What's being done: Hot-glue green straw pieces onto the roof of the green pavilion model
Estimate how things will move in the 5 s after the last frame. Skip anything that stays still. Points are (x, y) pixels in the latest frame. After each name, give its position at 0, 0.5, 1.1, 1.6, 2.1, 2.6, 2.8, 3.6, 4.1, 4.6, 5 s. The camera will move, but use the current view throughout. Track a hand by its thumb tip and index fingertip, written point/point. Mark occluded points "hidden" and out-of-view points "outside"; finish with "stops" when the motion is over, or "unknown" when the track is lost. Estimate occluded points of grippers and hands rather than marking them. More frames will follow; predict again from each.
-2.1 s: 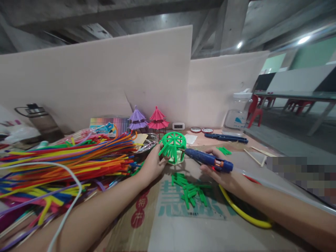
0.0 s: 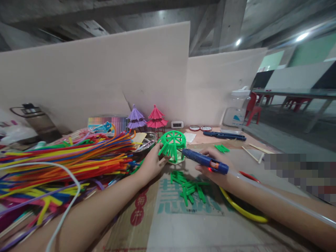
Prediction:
blue hot glue gun: (204, 160) (204, 161) (206, 160) (204, 162) (207, 161) (203, 163) (202, 165) (195, 128) stops
right hand: (194, 166)/(198, 162) (194, 165)/(198, 161) (194, 165)/(198, 160) (194, 167)/(197, 160) (195, 166)/(198, 161) (195, 167)/(196, 160) (193, 170)/(195, 162) (194, 134)/(198, 136) (204, 141)/(207, 138) (190, 155)/(183, 141) (190, 151)/(183, 144)

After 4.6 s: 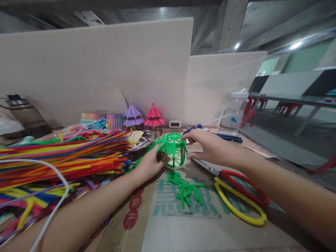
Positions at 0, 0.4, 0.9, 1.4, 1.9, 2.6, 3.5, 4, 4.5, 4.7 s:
short green straw piece: (184, 146) (184, 146) (185, 146) (184, 147) (185, 146) (183, 149) (182, 150) stops
right hand: (188, 156)/(182, 141) (188, 152)/(182, 144) (188, 152)/(182, 144) (192, 131)/(198, 139) (196, 187)/(194, 191) (183, 157)/(185, 157) (182, 155)/(185, 166) (181, 156)/(184, 167) stops

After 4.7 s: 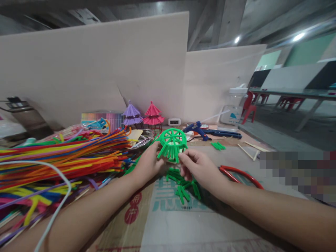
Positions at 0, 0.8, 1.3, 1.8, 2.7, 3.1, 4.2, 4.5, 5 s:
short green straw piece: (178, 149) (186, 147) (186, 147) (186, 147) hidden hidden hidden hidden hidden
left hand: (167, 157)/(166, 148) (171, 158)/(168, 147) (171, 157)/(168, 145) (171, 158)/(168, 142) (171, 157)/(168, 141) (170, 158)/(168, 147) (169, 156)/(165, 149) (169, 155)/(167, 143) (169, 156)/(165, 144)
right hand: (178, 153)/(182, 166) (189, 152)/(183, 144) (189, 152)/(183, 143) (189, 152)/(182, 144) (181, 157)/(180, 144) (181, 157)/(178, 148) (185, 153)/(179, 154) (183, 156)/(181, 158) (183, 157)/(180, 159)

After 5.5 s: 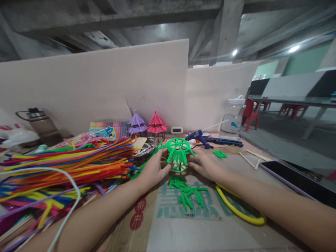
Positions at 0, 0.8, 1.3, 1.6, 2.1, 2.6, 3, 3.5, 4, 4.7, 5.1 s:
blue hot glue gun: (196, 136) (196, 136) (196, 136) (196, 136) (196, 136) (196, 136) (196, 136) (197, 137) (203, 130) (215, 158) (211, 163)
left hand: (172, 164)/(169, 153) (173, 164)/(170, 151) (169, 161)/(169, 158) (172, 163)/(171, 155) (172, 163)/(171, 150) (172, 164)/(171, 152) (172, 164)/(170, 151) (171, 164)/(169, 150) (171, 164)/(171, 151) (168, 160)/(168, 147) (167, 159)/(167, 149)
right hand: (186, 163)/(182, 163) (186, 164)/(184, 166) (189, 160)/(189, 162) (189, 161)/(188, 164) (190, 162)/(187, 163) (196, 161)/(192, 163) (202, 144)/(201, 141) (198, 143)/(200, 140) (200, 137)/(198, 139) (206, 163)/(206, 164) (200, 168)/(206, 164)

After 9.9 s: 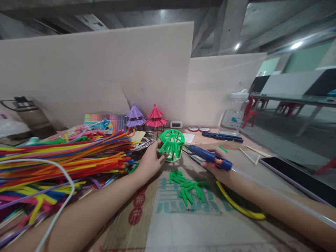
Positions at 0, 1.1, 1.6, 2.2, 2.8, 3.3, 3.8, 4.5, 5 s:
blue hot glue gun: (209, 157) (194, 129) stops
short green straw piece: hidden hidden hidden (191, 155) (191, 143) (188, 146) stops
right hand: (201, 161)/(204, 155) (192, 133)/(196, 135) (203, 150)/(204, 152) (197, 159)/(198, 161) (193, 148)/(196, 155) (191, 152)/(198, 160) (191, 151)/(196, 159) (191, 143)/(194, 155) (186, 153)/(192, 160)

